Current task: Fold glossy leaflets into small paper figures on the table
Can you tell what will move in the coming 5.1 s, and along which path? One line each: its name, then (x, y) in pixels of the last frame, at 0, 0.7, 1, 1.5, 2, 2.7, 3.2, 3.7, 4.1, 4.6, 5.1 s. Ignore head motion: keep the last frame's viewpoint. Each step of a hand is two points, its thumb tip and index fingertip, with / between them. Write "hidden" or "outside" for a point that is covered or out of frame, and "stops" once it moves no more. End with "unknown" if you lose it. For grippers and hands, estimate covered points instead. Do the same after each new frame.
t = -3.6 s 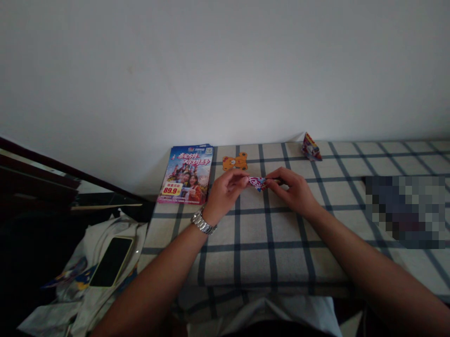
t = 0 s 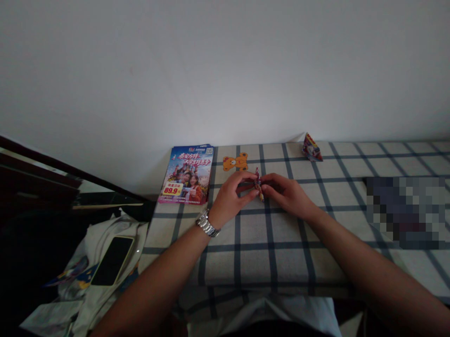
left hand: (259, 191)/(258, 180) (259, 189)/(255, 176) (259, 190)/(255, 177) (256, 189)/(254, 176) (253, 188)/(257, 177) (251, 183)/(262, 178) (251, 184)/(261, 179) (259, 189)/(260, 183) (260, 192)/(256, 175) (254, 188)/(259, 173) (255, 184)/(253, 170)
right hand: (263, 189)/(258, 183) (259, 195)/(258, 185) (260, 195)/(258, 184) (262, 192)/(259, 183) (265, 185)/(261, 179) (266, 182)/(262, 176) (267, 181)/(262, 178) (264, 187)/(261, 181) (263, 186)/(262, 179) (267, 182)/(271, 177) (264, 182)/(267, 178)

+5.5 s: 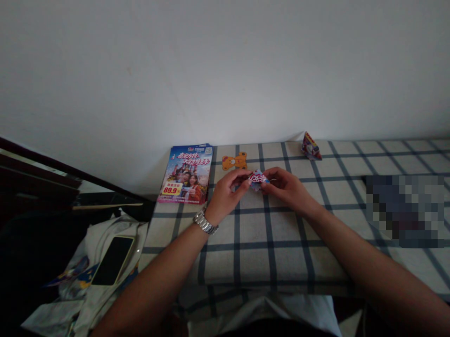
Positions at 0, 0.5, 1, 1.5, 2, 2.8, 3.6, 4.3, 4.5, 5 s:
small partly folded pink and blue leaflet: (257, 181) (258, 187) (257, 189) (257, 189) (257, 188) (256, 185) (258, 190) stops
left hand: (253, 182)/(253, 175) (253, 183)/(258, 181) (254, 183)/(254, 180) (254, 182)/(252, 184) (253, 181)/(251, 184) (252, 180)/(249, 182) (254, 184)/(252, 186) (256, 189)/(255, 190) stops
right hand: (262, 185)/(262, 179) (260, 188)/(259, 185) (258, 193)/(257, 191) (258, 194)/(258, 191) (259, 191)/(257, 194) (262, 188)/(257, 193) stops

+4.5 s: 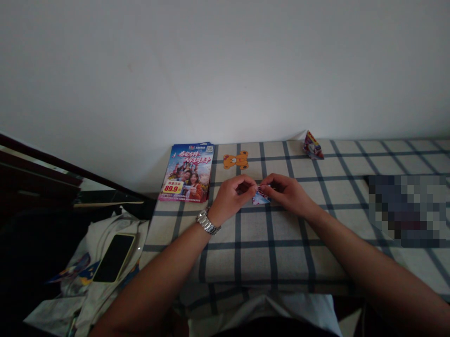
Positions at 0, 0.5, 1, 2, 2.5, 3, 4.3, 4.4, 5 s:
right hand: (261, 189)/(260, 190) (262, 186)/(260, 189) (262, 186)/(264, 193) (263, 186)/(264, 192) (262, 186)/(261, 193) (262, 188)/(263, 194) (264, 181)/(264, 188) (265, 180)/(262, 185) (262, 186)/(262, 187)

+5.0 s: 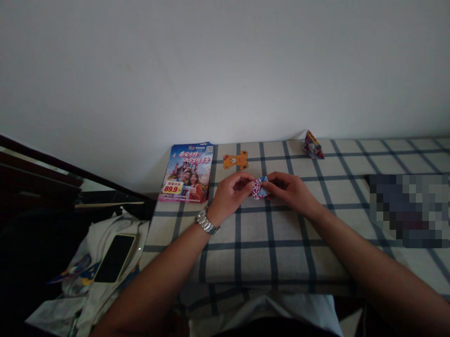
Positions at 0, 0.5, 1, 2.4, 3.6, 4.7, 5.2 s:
small partly folded pink and blue leaflet: (260, 187) (259, 186) (261, 187) (258, 186) (259, 186) (257, 194) (257, 196)

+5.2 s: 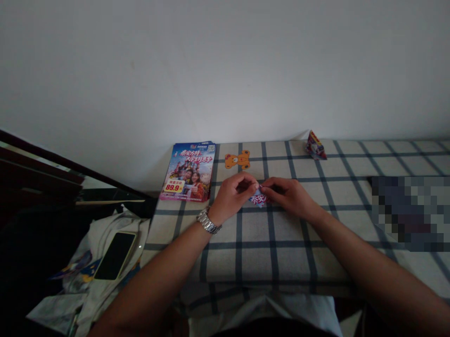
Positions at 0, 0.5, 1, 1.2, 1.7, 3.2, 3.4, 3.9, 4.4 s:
small partly folded pink and blue leaflet: (258, 196) (260, 192) (262, 187) (262, 188) (263, 194) (262, 191) (263, 193) (261, 191) (261, 196)
right hand: (262, 190)/(260, 194) (265, 185)/(264, 190) (267, 182)/(264, 184) (267, 182)/(264, 185) (265, 187)/(264, 187) (265, 186)/(262, 183) (264, 188)/(263, 187) (265, 187)/(266, 189) (264, 188)/(263, 186)

